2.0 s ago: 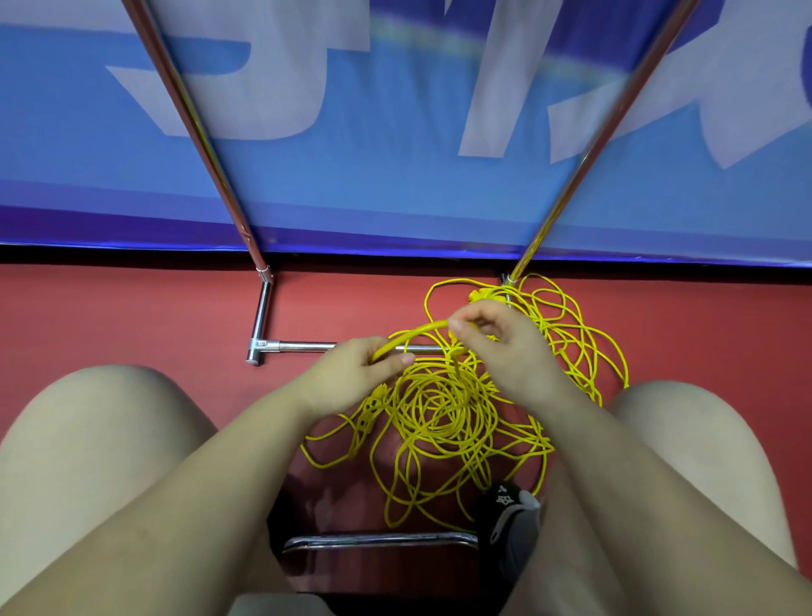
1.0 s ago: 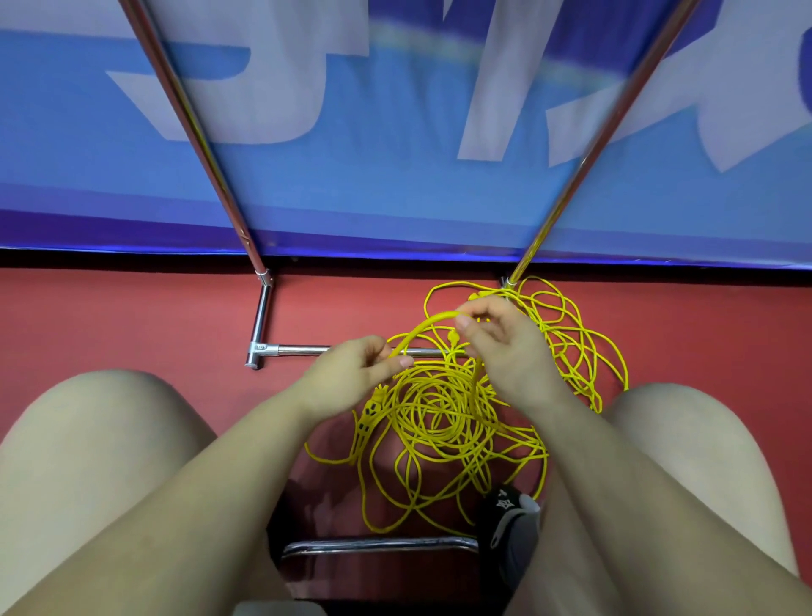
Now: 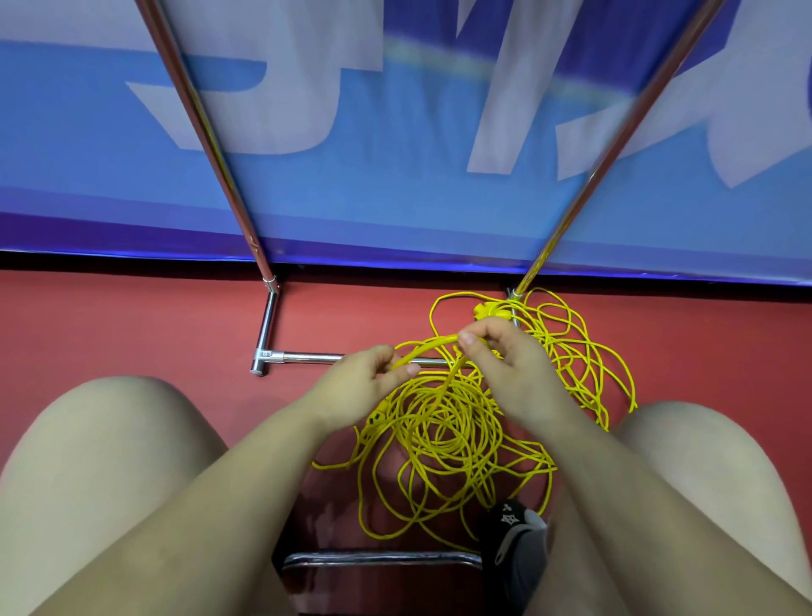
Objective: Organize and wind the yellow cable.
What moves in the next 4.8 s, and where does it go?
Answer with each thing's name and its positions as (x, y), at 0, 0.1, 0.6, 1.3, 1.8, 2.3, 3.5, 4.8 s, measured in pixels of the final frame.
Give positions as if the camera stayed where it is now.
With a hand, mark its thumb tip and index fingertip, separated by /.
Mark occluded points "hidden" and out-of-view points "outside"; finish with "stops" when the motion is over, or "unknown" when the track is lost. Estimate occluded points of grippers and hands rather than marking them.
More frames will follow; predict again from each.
left hand: (416, 367)/(396, 382) (407, 363)/(391, 375) (387, 348)/(382, 351) (439, 366)/(417, 372) (410, 370)/(406, 374) (401, 316)/(396, 330) (399, 321)/(407, 318) (388, 305)/(408, 309)
right hand: (457, 333)/(457, 342) (465, 324)/(465, 334) (499, 308)/(508, 276) (431, 356)/(439, 361) (467, 325)/(468, 330) (428, 375)/(428, 353) (414, 408)/(412, 391) (430, 364)/(426, 358)

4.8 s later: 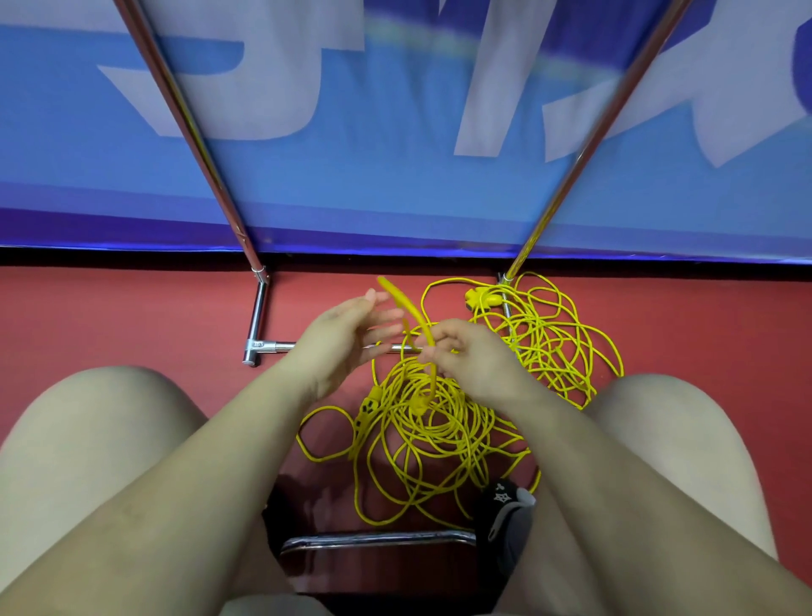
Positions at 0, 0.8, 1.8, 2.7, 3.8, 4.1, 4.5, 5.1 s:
yellow extension cable: (429, 396) (429, 389) (421, 384) (420, 393) (430, 384) (431, 377) (437, 384) (430, 385)
left hand: (376, 290)/(396, 295) (420, 337)/(424, 348) (382, 313)/(387, 319) (391, 304)/(400, 331) (361, 311)/(372, 327) (391, 339)/(387, 337) (423, 369)/(428, 365) (404, 322)/(407, 342)
right hand: (419, 348)/(415, 342) (437, 314)/(429, 304) (450, 307)/(449, 312) (412, 359)/(411, 334) (458, 319)/(459, 296) (452, 313)/(455, 292) (467, 279)/(480, 263) (440, 300)/(445, 289)

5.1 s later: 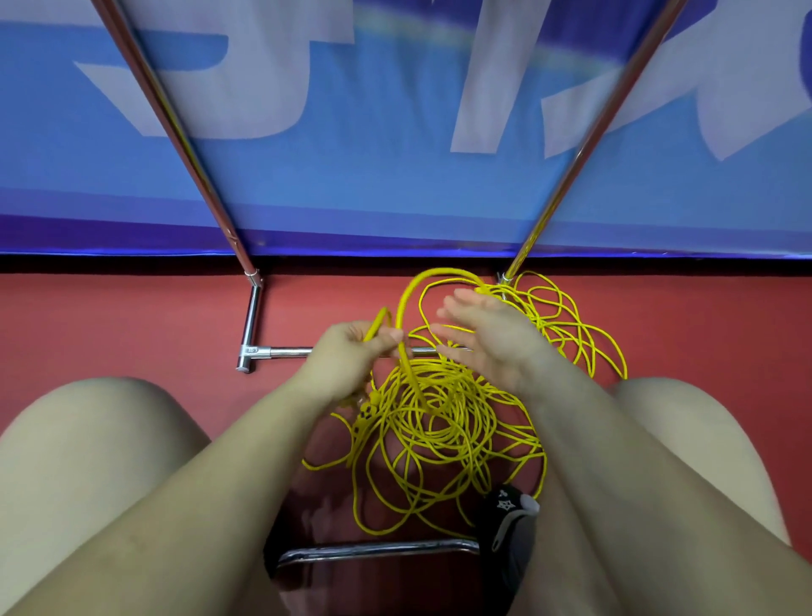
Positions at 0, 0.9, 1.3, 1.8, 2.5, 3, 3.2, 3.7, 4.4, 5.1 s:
yellow extension cable: (429, 394) (430, 399) (431, 389) (412, 375) (405, 377) (412, 376) (414, 373) (421, 371) (385, 380) (414, 373)
left hand: (400, 328)/(404, 349) (321, 332)/(321, 333) (292, 299)/(291, 289) (331, 285)/(343, 302) (273, 251)/(289, 252) (307, 247)/(301, 281) (348, 281)/(343, 307) (393, 314)/(407, 328) (318, 259)/(335, 266) (375, 310)/(389, 307)
right hand: (438, 304)/(443, 292) (462, 309)/(463, 292) (452, 298)/(447, 284) (415, 291)/(409, 279) (434, 382)/(453, 388) (439, 320)/(442, 331) (436, 298)/(436, 311) (466, 269)/(463, 270) (373, 364)/(375, 354) (438, 277)/(430, 280)

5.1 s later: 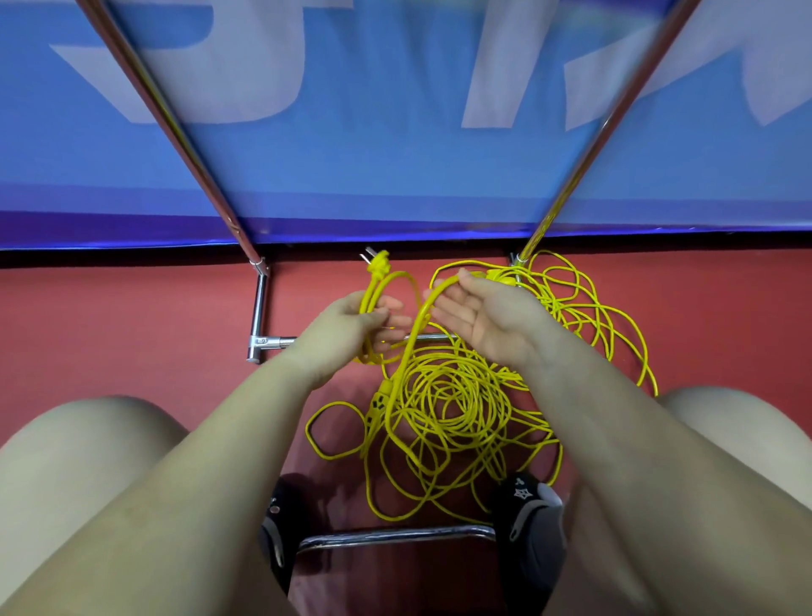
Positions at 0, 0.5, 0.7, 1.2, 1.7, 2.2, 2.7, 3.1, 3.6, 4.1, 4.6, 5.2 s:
yellow extension cable: (429, 376) (427, 374) (405, 380) (415, 378) (411, 384) (417, 378) (429, 367) (432, 370) (398, 374) (418, 366) (429, 367) (396, 373)
left hand: (385, 309)/(400, 306) (392, 307)/(403, 302) (371, 285)/(380, 280) (348, 265)/(368, 257) (357, 266)/(370, 264) (269, 230)/(275, 233) (368, 295)/(374, 293) (410, 333)/(422, 330) (362, 274)/(373, 274) (351, 268)/(366, 270) (405, 312)/(419, 310) (362, 270)/(371, 273)
right hand: (452, 272)/(444, 276) (437, 281)/(435, 273) (407, 371)/(410, 367) (399, 348)/(405, 352) (393, 343)/(408, 364) (443, 350)/(452, 353) (455, 262)/(450, 274) (466, 260)/(458, 263) (397, 373)/(402, 362) (422, 284)/(426, 287) (468, 254)/(454, 258) (391, 361)/(399, 347)

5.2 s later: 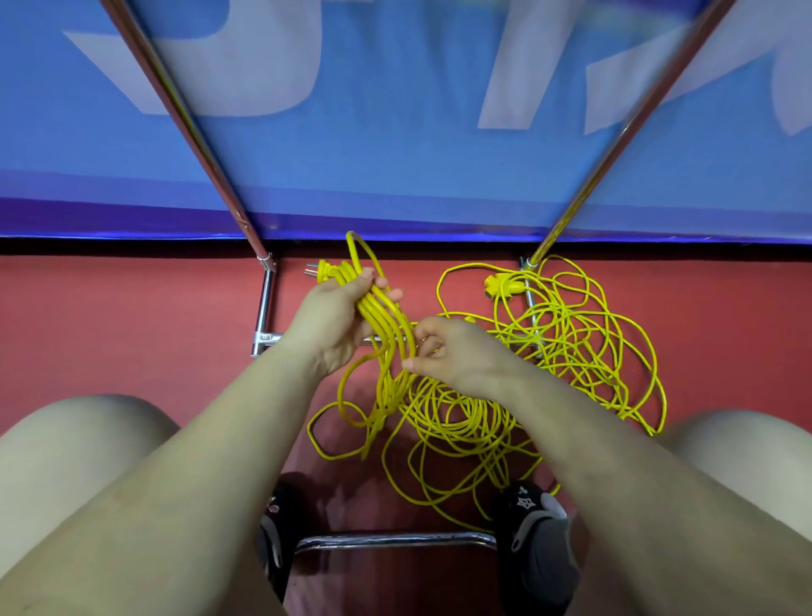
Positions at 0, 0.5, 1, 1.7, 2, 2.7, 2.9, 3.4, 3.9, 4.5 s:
yellow extension cable: (403, 378) (422, 371) (436, 371) (421, 373) (423, 370) (428, 356) (418, 347) (399, 348) (396, 354) (392, 369)
left hand: (372, 271)/(381, 275) (372, 272)/(387, 270) (421, 314)/(436, 315) (333, 226)/(342, 224) (281, 211)/(283, 204) (395, 292)/(395, 290) (405, 295)/(408, 293) (388, 272)/(392, 270) (346, 233)/(359, 233) (334, 225)/(342, 223)
right hand: (399, 365)/(407, 351) (437, 273)/(436, 274) (466, 259)/(462, 255) (443, 362)/(459, 365) (462, 329)/(469, 333) (475, 238)/(471, 247) (485, 233)/(475, 230) (417, 275)/(422, 285) (397, 318)/(403, 309) (380, 342)/(385, 327)

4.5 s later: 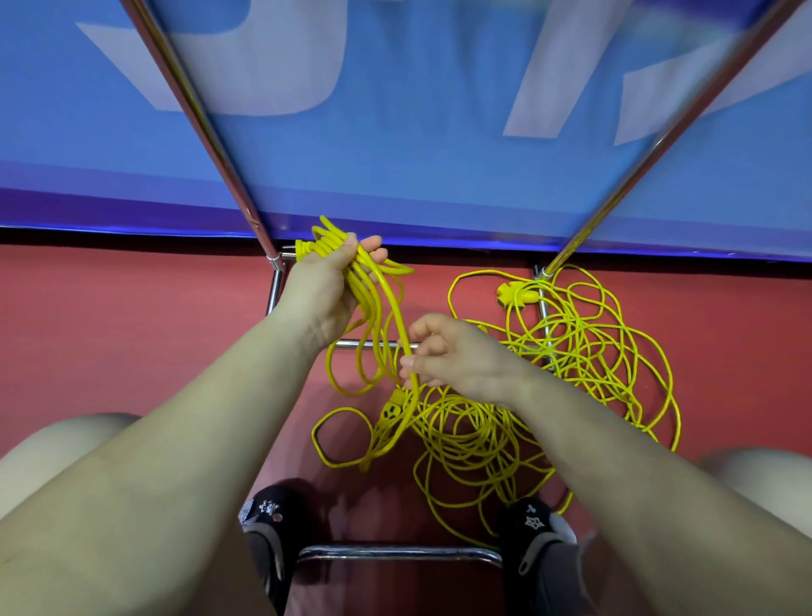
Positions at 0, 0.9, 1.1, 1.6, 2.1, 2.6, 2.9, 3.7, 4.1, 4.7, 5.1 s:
yellow extension cable: (409, 391) (442, 375) (443, 368) (443, 364) (419, 369) (427, 370) (418, 368) (435, 369) (442, 365) (430, 367) (436, 368)
left hand: (352, 236)/(361, 236) (439, 314)/(433, 306) (439, 349)/(441, 325) (434, 303)/(443, 303) (398, 248)/(409, 252) (407, 254)/(420, 256) (355, 228)/(361, 234) (421, 297)/(416, 290) (443, 319)/(440, 296) (385, 248)/(399, 250) (397, 260)/(396, 250)
right hand: (397, 362)/(403, 347) (498, 258)/(498, 256) (519, 235)/(518, 233) (489, 238)/(487, 234) (403, 348)/(411, 327) (413, 307)/(415, 301) (428, 341)/(448, 356) (464, 279)/(460, 280) (484, 255)/(472, 258) (448, 342)/(462, 340) (475, 250)/(473, 256)

